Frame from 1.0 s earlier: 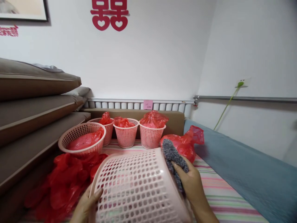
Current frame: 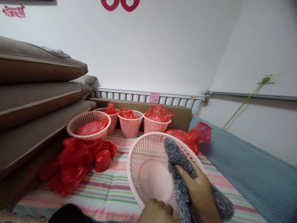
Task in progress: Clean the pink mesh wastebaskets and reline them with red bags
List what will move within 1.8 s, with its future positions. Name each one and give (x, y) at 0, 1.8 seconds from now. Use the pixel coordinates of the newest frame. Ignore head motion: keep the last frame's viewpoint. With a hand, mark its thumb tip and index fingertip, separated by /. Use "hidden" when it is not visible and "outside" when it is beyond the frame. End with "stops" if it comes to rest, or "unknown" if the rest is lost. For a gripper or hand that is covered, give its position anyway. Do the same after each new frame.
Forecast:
left hand: (179, 220)/(175, 220) (130, 183)/(128, 158)

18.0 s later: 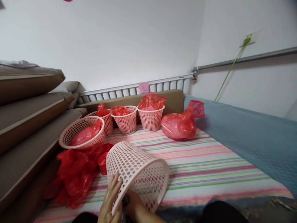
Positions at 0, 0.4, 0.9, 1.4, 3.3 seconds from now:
pink mesh wastebasket: (135, 175) (137, 174) (137, 174) (137, 177) (142, 172)
gray cleaning cloth: hidden (130, 195) (132, 194) (130, 197) (148, 180)
left hand: (119, 199)/(122, 181) (124, 186)/(129, 170) (123, 197)/(123, 176) (124, 213)/(124, 204) (128, 190)/(127, 188)

